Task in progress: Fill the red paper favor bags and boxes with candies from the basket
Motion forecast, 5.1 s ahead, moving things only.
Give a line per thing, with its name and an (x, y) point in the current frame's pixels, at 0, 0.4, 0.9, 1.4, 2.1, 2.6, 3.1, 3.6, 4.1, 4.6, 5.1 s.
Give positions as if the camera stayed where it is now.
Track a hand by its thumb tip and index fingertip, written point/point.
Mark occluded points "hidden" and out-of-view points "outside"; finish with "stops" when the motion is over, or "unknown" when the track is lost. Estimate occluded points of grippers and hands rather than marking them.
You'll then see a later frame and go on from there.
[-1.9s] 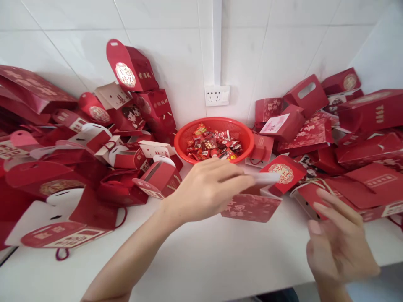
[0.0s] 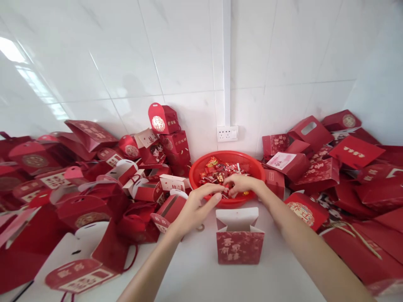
handful of red wrapped candies: hidden hidden (236, 174) (242, 166) (245, 164) (246, 167) (239, 168) (240, 167) (243, 165) stops
left hand: (220, 195)/(227, 191) (224, 193)/(229, 195) (228, 200)/(228, 201) (228, 164)/(226, 170) (226, 184)/(229, 186) (229, 190)/(229, 191) (235, 168)/(230, 159) (225, 166)/(228, 164) (215, 189)/(221, 185) (218, 195)/(218, 192) (226, 166)/(224, 173)
right hand: (232, 193)/(227, 189) (234, 199)/(231, 194) (234, 168)/(241, 172) (238, 158)/(240, 161) (239, 163)/(242, 164) (242, 162)/(243, 165) (234, 164)/(235, 165) (235, 170)/(237, 166) (237, 168)/(240, 163) (236, 168)/(240, 163) (238, 164)/(241, 163)

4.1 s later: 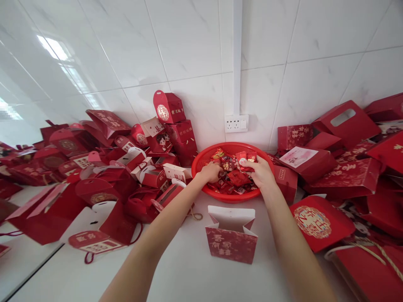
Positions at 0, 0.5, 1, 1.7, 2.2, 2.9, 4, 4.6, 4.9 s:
left hand: (217, 181)/(224, 178) (220, 188)/(220, 185) (228, 160)/(226, 166) (226, 190)/(224, 190) (228, 174)/(230, 172) (225, 170)/(229, 161) (232, 166)/(232, 152) (241, 163)/(237, 163) (227, 158)/(229, 162)

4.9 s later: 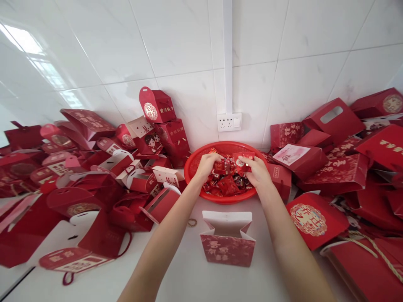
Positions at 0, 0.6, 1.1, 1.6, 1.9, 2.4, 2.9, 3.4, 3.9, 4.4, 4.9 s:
handful of red wrapped candies: (244, 162) (247, 162) (244, 161) (242, 162) (243, 162) (245, 162) (249, 162) (248, 162) (256, 162) stops
left hand: (221, 158)/(223, 163) (220, 177)/(222, 171) (230, 163)/(228, 159) (232, 166)/(232, 160) (230, 160)/(227, 154) (230, 161)/(227, 156) (224, 151)/(223, 149) (229, 152)/(231, 153) (230, 179)/(231, 173) (225, 168)/(222, 167) (220, 157)/(219, 164)
right hand: (235, 156)/(240, 155) (237, 155)/(242, 154) (235, 156)/(239, 154) (234, 159)/(238, 156) (234, 159)/(239, 156) (235, 158)/(242, 155) (237, 157)/(244, 154) (235, 158)/(242, 154) (248, 152)/(257, 153) (250, 153)/(257, 153) (251, 153)/(257, 153)

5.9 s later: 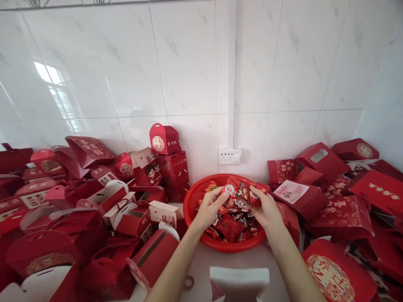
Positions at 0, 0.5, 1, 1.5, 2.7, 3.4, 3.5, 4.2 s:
handful of red wrapped candies: (257, 195) (250, 196) (265, 213) (268, 214) (269, 222) (269, 221) (269, 221) (274, 216)
red candy packet with round white label: (230, 189) (227, 190) (237, 200) (242, 203) (236, 213) (236, 210) (237, 210) (242, 202)
left hand: (231, 191)/(231, 200) (229, 196)/(230, 180) (237, 199)/(235, 182) (237, 201)/(235, 195) (231, 198)/(232, 199) (226, 193)/(232, 195) (224, 192)/(231, 193) (233, 201)/(231, 195)
right hand: (248, 186)/(253, 186) (237, 190)/(240, 186) (247, 203)/(241, 193) (250, 205)/(247, 200) (245, 213)/(248, 208) (247, 208)/(248, 205) (247, 206)/(248, 205) (253, 201)/(256, 201)

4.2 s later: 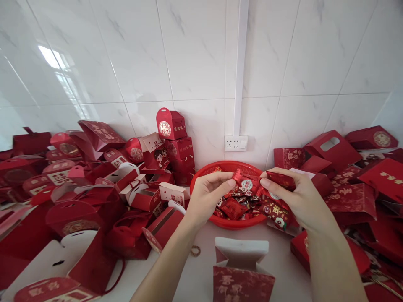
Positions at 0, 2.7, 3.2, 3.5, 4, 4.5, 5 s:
red floral paper favor bag: (242, 273) (244, 252) (245, 251) (245, 250) (246, 249) (246, 250) (245, 247)
handful of red wrapped candies: (277, 195) (273, 226) (259, 199) (247, 199) (244, 200) (243, 209) hidden
red candy packet with round white label: (246, 183) (244, 228) hidden hidden hidden hidden hidden
left hand: (238, 181)/(236, 177) (227, 249)/(231, 244) (228, 245)/(238, 239) (226, 245)/(237, 240) (228, 244)/(243, 228) (228, 245)/(235, 234) (227, 241)/(244, 228)
right hand: (257, 182)/(260, 183) (252, 214)/(251, 220) (245, 186)/(246, 188) (234, 195)/(233, 198) (236, 200)/(236, 203) (237, 210)/(242, 216) (244, 205)/(242, 205)

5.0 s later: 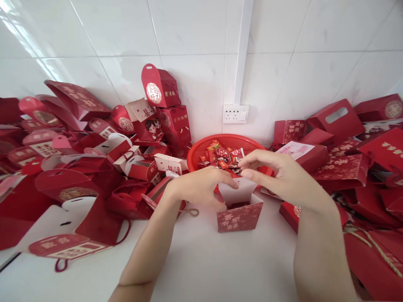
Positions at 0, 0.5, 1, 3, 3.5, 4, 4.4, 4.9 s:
red floral paper favor bag: (239, 209) (234, 179) (239, 174) hidden hidden hidden hidden hidden
red favor box with cartoon couple: hidden hidden hidden (297, 236) (297, 236) (297, 236) (301, 230) (263, 177)
left hand: (222, 204)/(239, 194) (213, 152)/(221, 149) (230, 151)/(229, 141) unknown
right hand: (241, 171)/(239, 172) (244, 169)/(234, 146) (248, 153)/(241, 145) unknown

